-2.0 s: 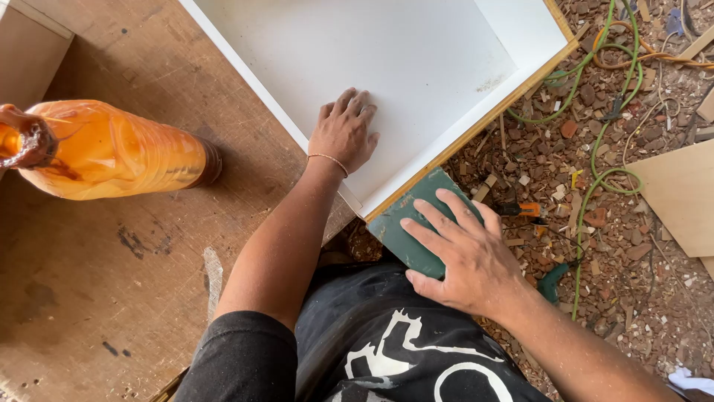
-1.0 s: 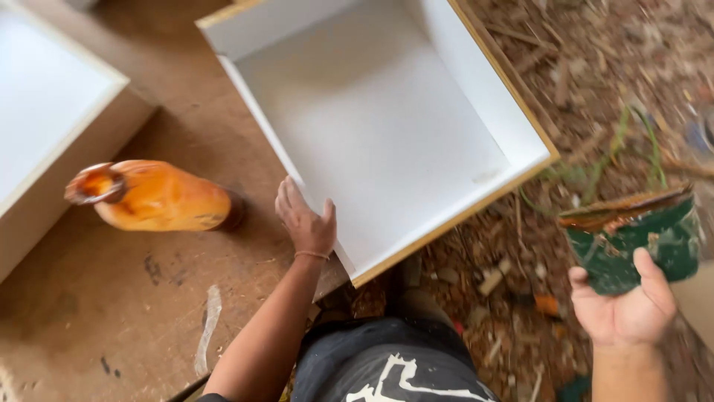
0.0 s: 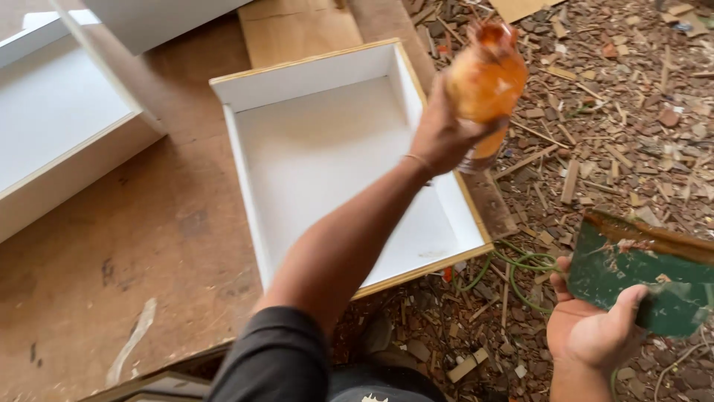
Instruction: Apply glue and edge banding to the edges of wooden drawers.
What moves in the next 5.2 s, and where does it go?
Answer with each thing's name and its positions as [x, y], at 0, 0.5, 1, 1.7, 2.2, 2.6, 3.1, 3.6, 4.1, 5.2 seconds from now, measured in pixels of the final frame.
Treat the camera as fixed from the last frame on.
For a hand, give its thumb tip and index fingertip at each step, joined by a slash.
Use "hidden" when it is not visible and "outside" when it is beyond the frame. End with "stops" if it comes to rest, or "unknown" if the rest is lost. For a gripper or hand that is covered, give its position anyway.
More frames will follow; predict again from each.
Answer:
green glue spreader: [644, 274] [649, 283] [627, 239] [374, 162] [205, 222] [191, 174] [222, 134] [251, 74] [544, 142] [484, 293]
plastic bottle of orange glue: [486, 95] [505, 155] stops
white wooden drawer: [340, 179] [340, 179] [330, 195] [198, 280] [93, 351] [106, 288] stops
white wooden drawer: [56, 128] [56, 128] [56, 128] [56, 128] [56, 128] [56, 128] outside outside [101, 18] [329, 205]
left hand: [509, 123]/[470, 69] [487, 188]/[436, 135] [451, 207]/[428, 196] outside outside [37, 281]/[13, 264] [102, 158]/[113, 161] outside [105, 153]/[115, 158] [247, 245]/[235, 204]
right hand: [642, 286]/[632, 260] [655, 291]/[627, 265] [631, 246]/[601, 225] [379, 172]/[364, 162] [215, 235]/[210, 244] [195, 180]/[190, 168] [224, 139]/[219, 136] [248, 79]/[249, 61] [531, 155]/[532, 133] [490, 306]/[484, 282]

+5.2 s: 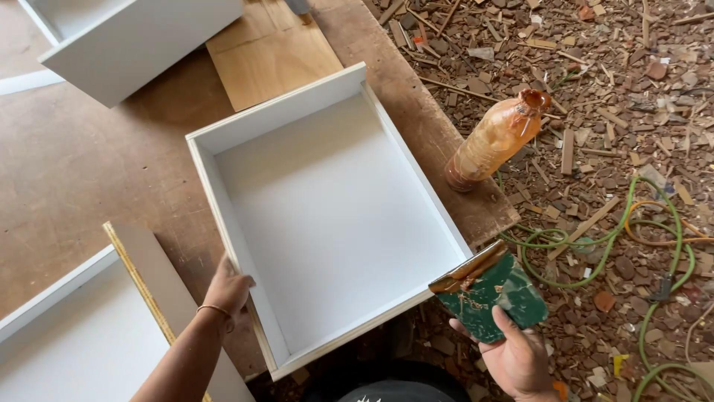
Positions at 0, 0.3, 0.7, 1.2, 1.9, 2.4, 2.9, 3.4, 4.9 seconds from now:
green glue spreader: [490, 293] [520, 291] [559, 296] [487, 288] [495, 285] [500, 285] [461, 304] [461, 299] [427, 318]
white wooden drawer: [324, 223] [317, 202] stops
left hand: [248, 278]/[230, 239] [366, 279]/[366, 264] [458, 307]/[451, 292] [391, 263]/[379, 219] [393, 264]/[379, 216] [393, 264]/[379, 216] [363, 250]/[376, 215] stops
right hand: [497, 306]/[488, 281] [602, 306]/[525, 261] [628, 320]/[568, 279] [471, 331]/[475, 281] [488, 324]/[488, 277] [498, 328]/[493, 281] [447, 351]/[451, 299] [453, 344]/[455, 296] [416, 367]/[422, 314]

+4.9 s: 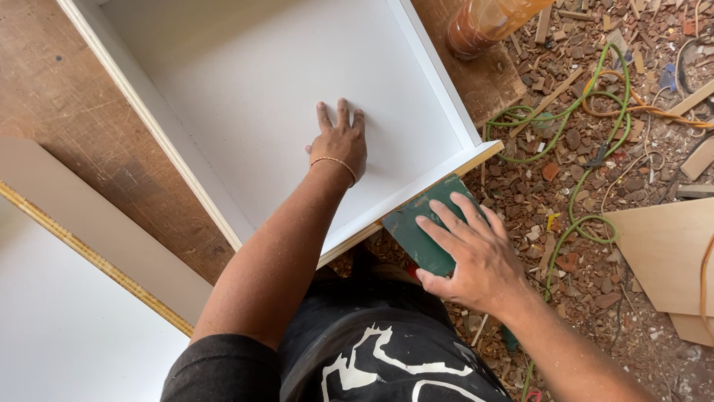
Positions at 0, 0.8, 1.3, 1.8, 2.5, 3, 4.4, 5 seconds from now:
green glue spreader: [433, 226] [399, 251] [393, 246] [375, 255] [384, 258] [348, 280] [361, 285] [323, 299]
left hand: [343, 151]/[355, 110] [344, 152]/[352, 117] [409, 317]/[412, 267] outside [268, 267]/[283, 192] [267, 263]/[287, 200] [251, 243]/[240, 151] [250, 240]/[242, 150]
right hand: [424, 276]/[426, 221] [385, 306]/[391, 250] [389, 307]/[397, 261] [359, 310]/[368, 252] [371, 310]/[377, 254] [331, 336]/[336, 275] [346, 331]/[351, 276] [306, 350]/[315, 295]

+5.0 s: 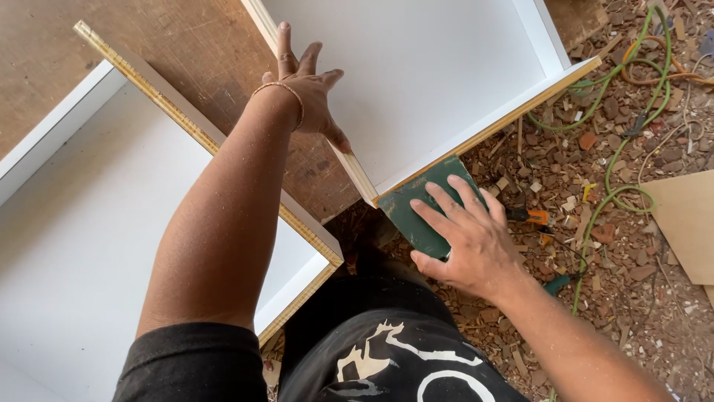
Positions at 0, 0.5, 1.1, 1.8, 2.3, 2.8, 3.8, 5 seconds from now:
green glue spreader: [431, 208] [420, 209] [435, 236] [548, 231] [571, 208] [547, 173] [521, 178] [577, 142]
white wooden drawer: [123, 223] [123, 223] [123, 223] [123, 223] [123, 223] [109, 263] [8, 1] [8, 1]
white wooden drawer: [407, 61] [407, 61] [407, 61] [362, 7] [365, 22] [365, 22] [365, 22] [304, 67]
left hand: [352, 156]/[338, 73] [354, 154]/[340, 73] [325, 153]/[329, 85] [305, 154]/[277, 120] [227, 106]/[102, 53] [238, 152]/[201, 129] [185, 58]/outside [446, 149]/[421, 132]
right hand: [416, 257]/[420, 206] [405, 258]/[408, 209] [428, 274]/[433, 232] [592, 250]/[547, 218] [643, 229]/[597, 180] [621, 178]/[560, 117] [606, 139]/[570, 116] [648, 152]/[584, 110]

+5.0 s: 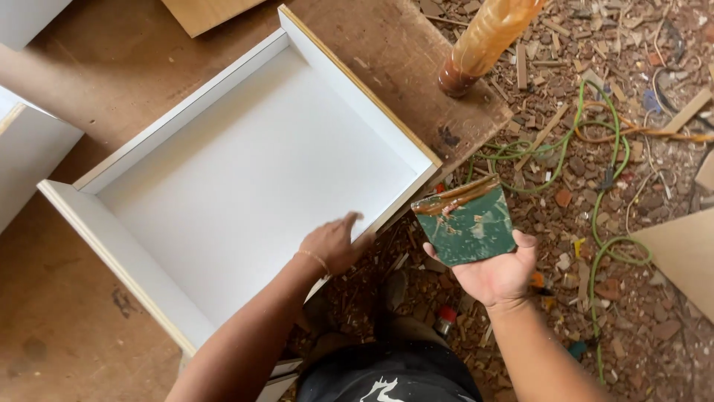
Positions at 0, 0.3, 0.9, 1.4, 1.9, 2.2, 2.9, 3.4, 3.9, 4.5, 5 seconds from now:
green glue spreader: [466, 222] [451, 198] [453, 190] [450, 183] [426, 208] [431, 207] [410, 230] [415, 235] [407, 241] [386, 258] [373, 273]
left hand: [376, 233]/[360, 219] [380, 197]/[364, 159] [379, 200]/[365, 147] [378, 199]/[365, 147] [375, 199]/[365, 147] [357, 202]/[362, 152] [345, 214]/[353, 162] [350, 216]/[325, 170] [334, 246]/[310, 181] [313, 252]/[306, 187] [319, 250]/[289, 192]
right hand: [518, 228]/[470, 195] [450, 235]/[442, 189] [453, 232]/[443, 186] [453, 223]/[442, 179] [427, 253]/[417, 204] [430, 252]/[423, 206] [407, 276]/[396, 230] [416, 280]/[405, 234] [409, 284]/[397, 238] [384, 304]/[373, 254] [373, 324]/[363, 273]

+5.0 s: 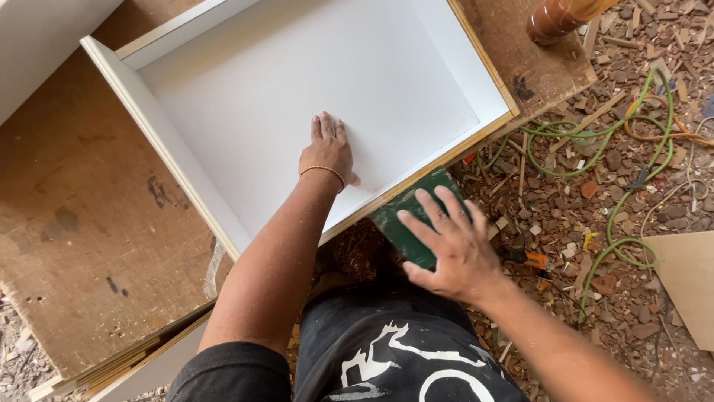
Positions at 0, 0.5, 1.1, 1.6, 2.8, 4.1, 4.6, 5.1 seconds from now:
green glue spreader: [419, 217] [413, 220] [380, 233] [384, 235] [361, 254] [400, 213] [410, 214] [401, 225]
white wooden drawer: [301, 98] [301, 98] [301, 98] [301, 98] [301, 98] [346, 82] stops
left hand: [359, 185]/[338, 117] [344, 183]/[339, 119] [328, 189]/[333, 127] [322, 199]/[319, 136] [314, 201]/[313, 139] [319, 151]/[315, 145] [321, 153]/[310, 150] [321, 153]/[309, 154]
right hand: [409, 266]/[408, 215] [400, 266]/[399, 215] [368, 281]/[362, 227] [372, 282]/[369, 229] [348, 302]/[345, 249] [394, 260]/[385, 212] [406, 261]/[397, 211] [399, 274]/[390, 226]

